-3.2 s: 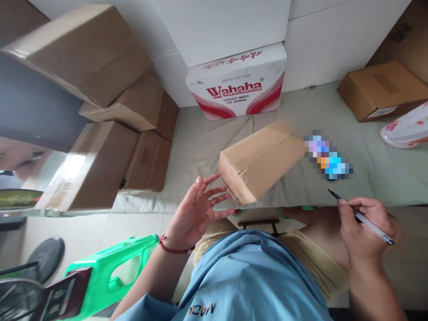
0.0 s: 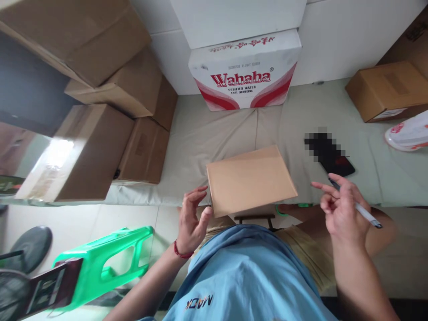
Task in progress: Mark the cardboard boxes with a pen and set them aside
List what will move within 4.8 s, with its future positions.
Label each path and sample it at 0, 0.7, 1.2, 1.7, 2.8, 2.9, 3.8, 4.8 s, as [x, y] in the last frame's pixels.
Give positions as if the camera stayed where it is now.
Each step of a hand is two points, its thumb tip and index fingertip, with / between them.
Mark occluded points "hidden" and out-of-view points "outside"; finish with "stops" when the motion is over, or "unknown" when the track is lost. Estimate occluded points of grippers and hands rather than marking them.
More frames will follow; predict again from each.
plain taped cardboard box: [251, 181] [229, 190] [263, 199] [251, 200] [248, 193] [247, 193] [247, 192] [231, 201]
pen: [356, 204] [311, 238] [312, 298] [386, 260] [299, 138] [299, 137] [302, 139] [320, 223]
left hand: [212, 207]/[206, 194] [195, 211]/[198, 197] unknown
right hand: [341, 181]/[328, 179] [286, 217]/[278, 200] [292, 273]/[271, 266] unknown

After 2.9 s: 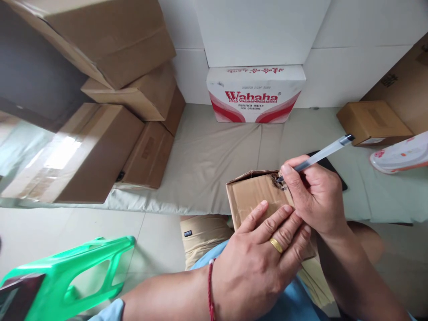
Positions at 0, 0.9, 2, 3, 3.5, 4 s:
plain taped cardboard box: [261, 203] [261, 202] [249, 210] hidden hidden [94, 146]
pen: [318, 157] [318, 158] [335, 235] [335, 231] [337, 226] [293, 177]
left hand: [301, 261]/[312, 229] [298, 261]/[312, 231] [220, 211]/[207, 193] unknown
right hand: [283, 166]/[283, 179] [286, 168]/[286, 181] [307, 218]/[298, 212] [307, 215]/[299, 212] [311, 210]/[304, 207] [295, 185]/[296, 171]

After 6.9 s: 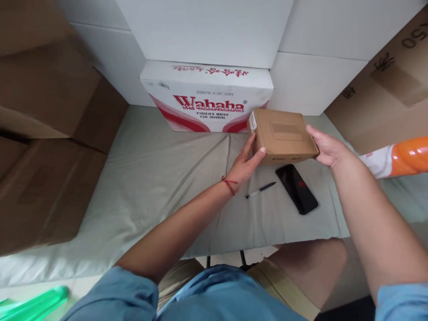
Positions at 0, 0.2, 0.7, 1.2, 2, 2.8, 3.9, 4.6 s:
pen: [261, 189] [261, 189] [261, 189] [261, 189] [261, 189] [261, 189] [261, 189] [339, 213]
small printed cardboard box: [282, 136] [281, 155] [272, 246] [281, 272] [257, 247] [231, 273] [221, 256] [199, 256]
left hand: [264, 147]/[256, 133] [250, 177]/[241, 151] [226, 277]/[229, 221] [209, 256]/[221, 236] [214, 289]/[216, 229] [186, 253]/[197, 238] [179, 247]/[194, 235] [182, 251]/[183, 227]
right hand: [305, 125]/[299, 137] [301, 157]/[299, 151] [293, 256]/[281, 223] [287, 293]/[308, 245] [288, 273]/[281, 249] [272, 317]/[275, 297] [271, 219]/[264, 211] [308, 190]/[313, 195]

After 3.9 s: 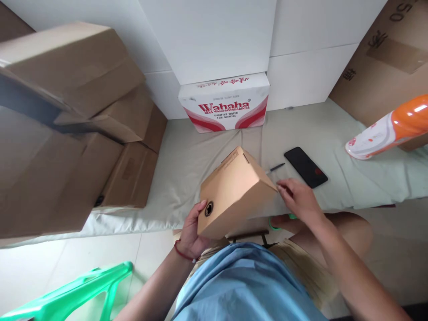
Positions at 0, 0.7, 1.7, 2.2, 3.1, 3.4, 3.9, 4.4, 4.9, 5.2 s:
pen: [276, 168] [322, 161] [273, 197] [273, 200] [266, 205] [267, 206] [273, 203] [270, 208] [296, 200] [298, 188]
small printed cardboard box: [235, 193] [227, 187] [254, 173] stops
left hand: [209, 203]/[219, 200] [211, 201]/[210, 194] [237, 187]/[232, 179] stops
right hand: [279, 189]/[274, 185] [301, 153]/[307, 157] [257, 191]/[256, 193] [259, 194]/[257, 199] [248, 196]/[247, 198] [249, 199]/[248, 202] [259, 194]/[258, 199] [255, 200]/[254, 205] [290, 192]/[292, 189] [297, 186]/[305, 168]

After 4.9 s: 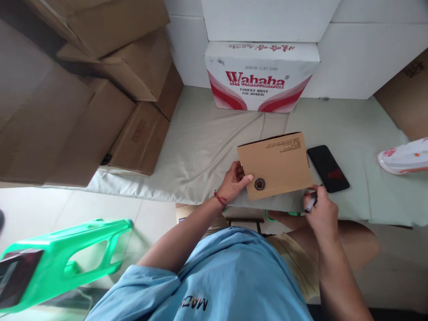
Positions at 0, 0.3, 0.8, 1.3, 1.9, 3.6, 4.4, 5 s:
pen: [311, 202] [316, 190] hidden hidden hidden [307, 187] stops
small printed cardboard box: [274, 165] [275, 166] [275, 167] [275, 167] [277, 163] [195, 110] [195, 110] [199, 110]
smartphone: [328, 169] [328, 169] [325, 169] [329, 194] [271, 206] hidden [348, 170] [348, 170]
left hand: [253, 176]/[247, 166] [253, 175]/[247, 165] [254, 175]/[247, 165] [254, 176]/[247, 166] [256, 176]/[247, 166] [193, 151]/[191, 154] [186, 139]/[189, 141] [214, 130]/[208, 124]
right hand: [306, 192]/[307, 189] [315, 187]/[328, 171] [311, 174]/[333, 169] [303, 201]/[339, 191] [258, 212]/[283, 198] unknown

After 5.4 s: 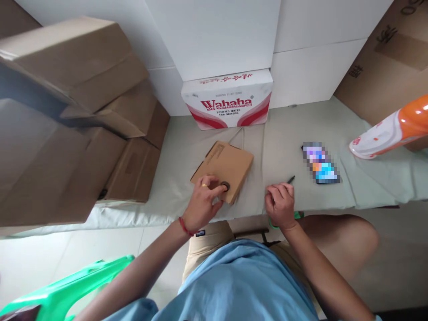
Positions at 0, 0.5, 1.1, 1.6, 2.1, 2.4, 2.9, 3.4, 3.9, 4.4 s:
small printed cardboard box: [223, 170] [224, 173] [228, 166] [230, 163] [252, 178] [240, 180] [230, 183] [243, 183] [249, 201] [255, 224]
left hand: [220, 199]/[226, 189] [232, 203]/[202, 183] [223, 194]/[208, 181] [215, 174]/[211, 165] [229, 205]/[210, 172] [224, 205]/[218, 186] [222, 221]/[226, 205] [219, 207]/[233, 203] [225, 216]/[218, 193] [220, 212]/[212, 196]
right hand: [270, 193]/[264, 190] [309, 174]/[333, 167] [311, 171]/[328, 169] [253, 161]/[254, 159] [273, 188]/[276, 182] [276, 198]/[276, 183] [276, 223]/[276, 198] [281, 212]/[275, 200] [309, 194]/[295, 190] [287, 211]/[277, 203]

